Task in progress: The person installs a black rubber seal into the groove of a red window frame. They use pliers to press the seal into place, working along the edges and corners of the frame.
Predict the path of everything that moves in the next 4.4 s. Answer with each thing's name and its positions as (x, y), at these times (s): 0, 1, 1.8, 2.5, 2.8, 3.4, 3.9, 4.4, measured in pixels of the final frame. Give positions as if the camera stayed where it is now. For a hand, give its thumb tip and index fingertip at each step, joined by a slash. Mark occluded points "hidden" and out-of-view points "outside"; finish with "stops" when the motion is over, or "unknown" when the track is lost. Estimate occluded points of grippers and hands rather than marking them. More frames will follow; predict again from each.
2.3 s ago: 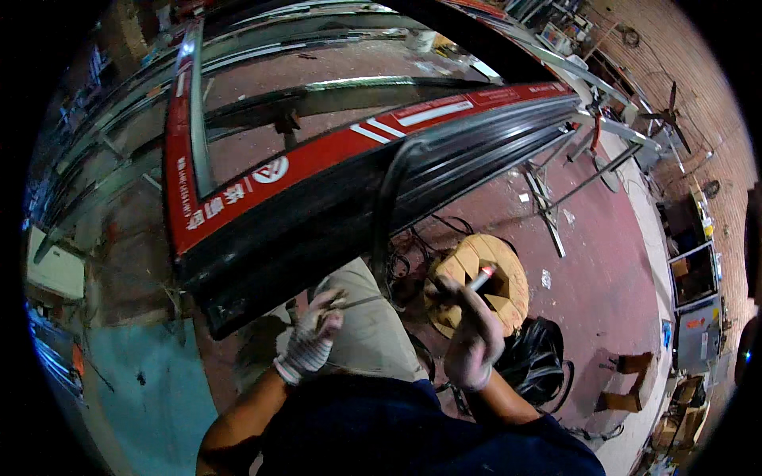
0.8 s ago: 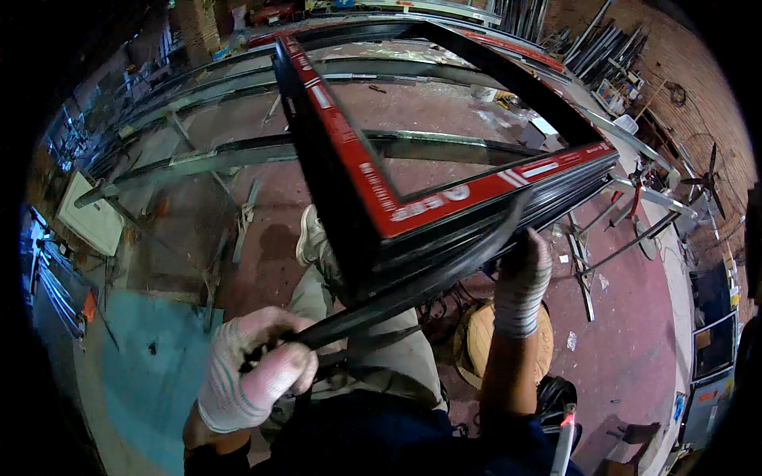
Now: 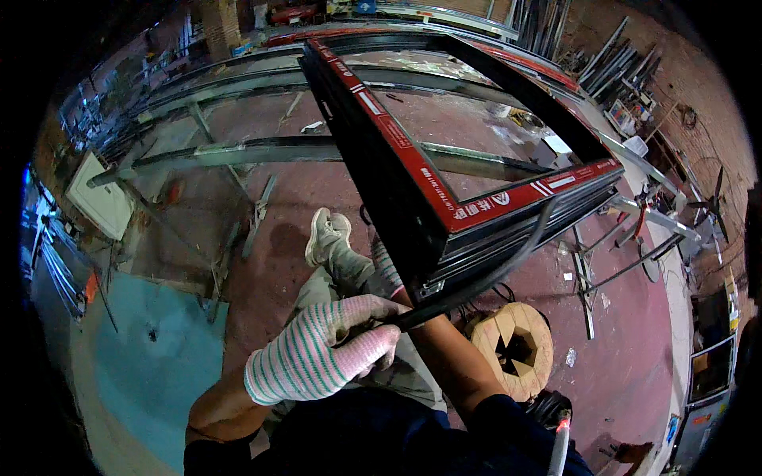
long black rubber seal strip: (458, 295) (440, 253) (426, 252) (428, 250) (427, 251) (426, 251) (421, 272) (228, 332)
large black scissors: hidden (501, 348) (459, 324) (460, 315) (462, 315) (462, 312) (460, 321) (561, 315)
left hand: (388, 333)/(400, 325) (422, 263)/(418, 268) (415, 260)/(416, 262) (415, 260)/(417, 263) (414, 262)/(417, 260) (415, 261)/(420, 262) (401, 277)/(406, 285) (111, 307)/(120, 303)
right hand: (360, 234)/(362, 224) (486, 372)/(474, 370) (447, 372)/(450, 360) (448, 361)/(447, 347) (451, 360)/(448, 348) (443, 357)/(451, 350) (450, 370)/(453, 354) (562, 319)/(534, 324)

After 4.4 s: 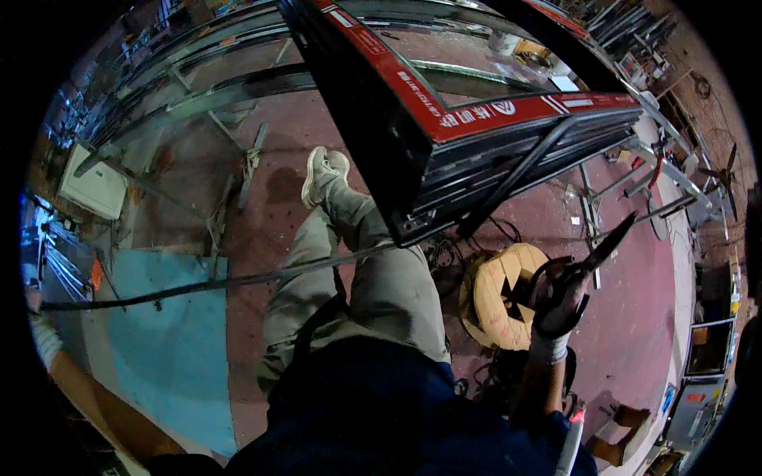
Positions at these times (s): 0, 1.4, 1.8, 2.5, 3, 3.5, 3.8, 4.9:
long black rubber seal strip: (220, 283) (379, 258) stops
black rubber seal piece: (518, 173) hidden (582, 207) (544, 139) (544, 138) (541, 140) (543, 145) (551, 157)
large black scissors: (583, 268) (607, 253) (668, 243) (574, 233) (562, 233) (564, 236) (557, 237) (558, 239)
left hand: (102, 279)/(112, 273) (552, 260)/(597, 234) (591, 240)/(604, 218) (618, 148)/(601, 145) (603, 148)/(584, 147) (592, 150)/(575, 152) (597, 155)/(582, 157) (598, 160)/(580, 163)
right hand: (584, 273)/(552, 275) (534, 274)/(527, 251) (615, 243)/(610, 230) (559, 278)/(531, 260) (542, 269)/(535, 249) (554, 275)/(532, 260) (540, 277)/(534, 257) (534, 282)/(525, 261)

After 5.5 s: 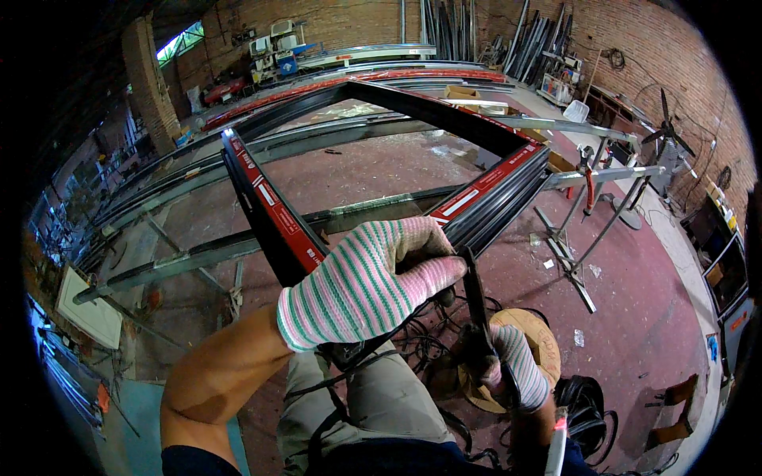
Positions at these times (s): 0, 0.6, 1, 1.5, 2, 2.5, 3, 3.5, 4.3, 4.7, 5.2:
black rubber seal piece: (460, 252) (462, 256) (461, 258) (458, 259) (457, 255) (456, 255) (456, 256) (431, 288) (431, 288) (431, 288) (439, 262)
large black scissors: (480, 321) (480, 322) (477, 323) (477, 324) (473, 324) (469, 326) (477, 324) (478, 357) hidden hidden hidden
left hand: (457, 270)/(449, 274) (460, 275)/(452, 272) (460, 276)/(452, 275) (459, 276)/(451, 272) (458, 274)/(449, 274) (457, 277)/(447, 276) (454, 272)/(450, 273) (286, 304)/(302, 289) (290, 345)/(291, 337) (296, 354)/(296, 345) (318, 368)/(318, 361)
right hand: (463, 366)/(462, 351) (463, 360)/(456, 355) (468, 365)/(455, 363) (458, 365)/(450, 360) (455, 368)/(455, 356) (444, 366)/(447, 358) (471, 364)/(450, 355) (455, 380)/(457, 372) (379, 325)/(376, 312) (386, 346)/(382, 327) (435, 318)/(424, 324)

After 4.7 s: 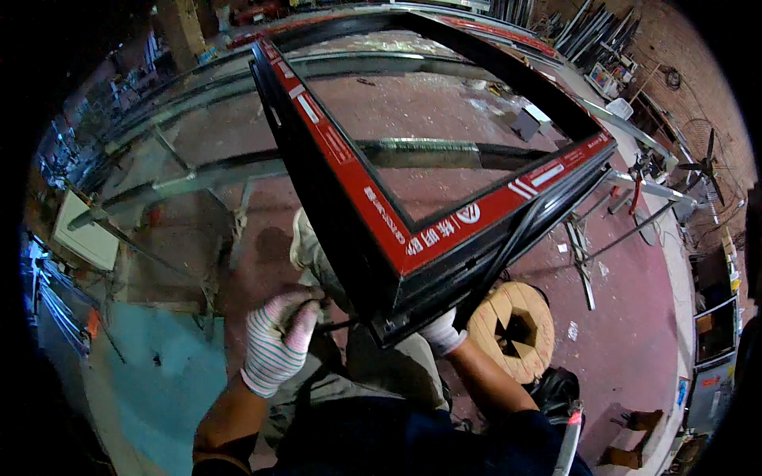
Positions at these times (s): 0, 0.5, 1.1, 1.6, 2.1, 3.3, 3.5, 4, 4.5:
black rubber seal piece: (502, 262) (518, 238) (477, 262) (439, 273) (434, 268) (436, 270) (450, 272) (461, 259) (476, 248)
left hand: (314, 310)/(315, 297) (336, 327)/(338, 318) (327, 346)/(330, 339) (336, 352)/(337, 344) (339, 352)/(341, 346) (341, 360)/(344, 353) (342, 360)/(345, 352) (335, 358)/(339, 352) (336, 359)/(336, 352)
right hand: (406, 302)/(404, 281) (492, 297)/(488, 307) (468, 290)/(457, 278) (446, 302)/(446, 253) (437, 300)/(404, 215) (439, 314)/(394, 200) (454, 292)/(411, 192) (464, 277)/(429, 199) (491, 261)/(456, 189)

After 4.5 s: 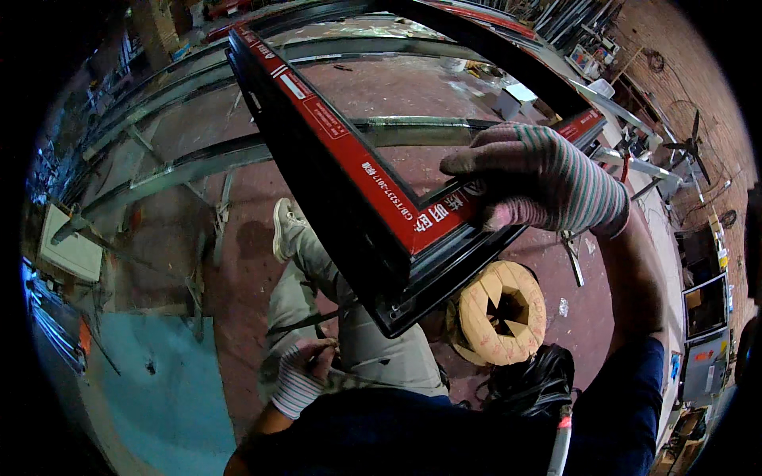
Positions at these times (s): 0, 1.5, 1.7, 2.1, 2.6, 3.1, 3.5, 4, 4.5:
red and black window frame: (411, 226) (411, 226) (411, 226) (411, 226) (444, 212) (448, 195) (425, 164) (390, 151) (429, 152)
black rubber seal piece: (479, 224) (508, 188) (518, 187) (542, 162) hidden hidden hidden hidden hidden
left hand: (332, 351)/(332, 343) (286, 331)/(286, 327) (287, 329)/(288, 326) (279, 332)/(277, 322) (304, 76)/(328, 42) (356, 77)/(333, 92) (414, 134)/(354, 132) (247, 180)/(223, 132) (261, 188)/(234, 143)
right hand: (496, 237)/(455, 163) (532, 196)/(504, 139) (531, 191)/(507, 136) (557, 157)/(553, 115) (557, 258)/(551, 238) (513, 262)/(523, 233) (571, 207)/(557, 190) (527, 215)/(523, 206) (377, 356)/(372, 339)

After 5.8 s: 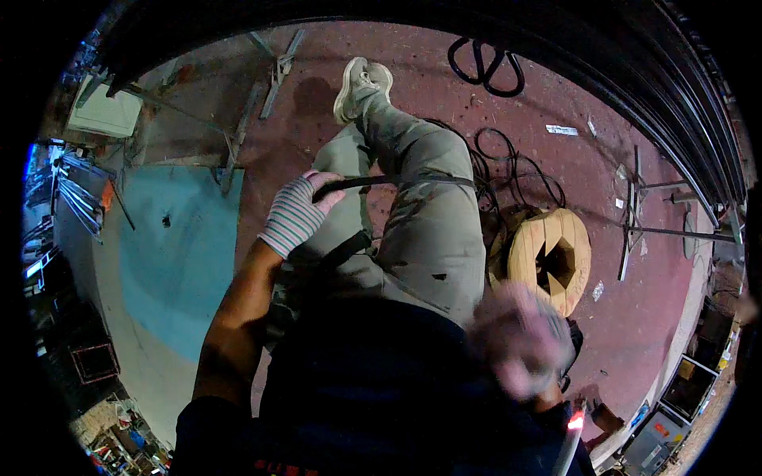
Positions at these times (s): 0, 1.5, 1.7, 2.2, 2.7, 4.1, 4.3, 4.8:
long black rubber seal strip: (387, 180) (401, 193) (385, 183) (370, 182) (322, 173) (506, 213) (512, 220) (497, 220)
lit cigarette: (570, 440) (570, 440) (570, 440) (570, 440) (570, 440) (569, 220) (569, 212) (573, 213)
left hand: (343, 196)/(336, 182) (272, 204)/(269, 188) (241, 191)/(239, 176) (190, 181)/(190, 164) (293, 192)/(281, 163) (465, 240)/(467, 221) (459, 253)/(463, 235) (458, 244)/(458, 232)
right hand: (482, 350)/(477, 329) (555, 226)/(555, 215) (563, 220)/(564, 210) (570, 220)/(573, 215) (540, 225)/(541, 209) (569, 237)/(569, 224) (567, 227)/(568, 226) (575, 238)/(576, 231)

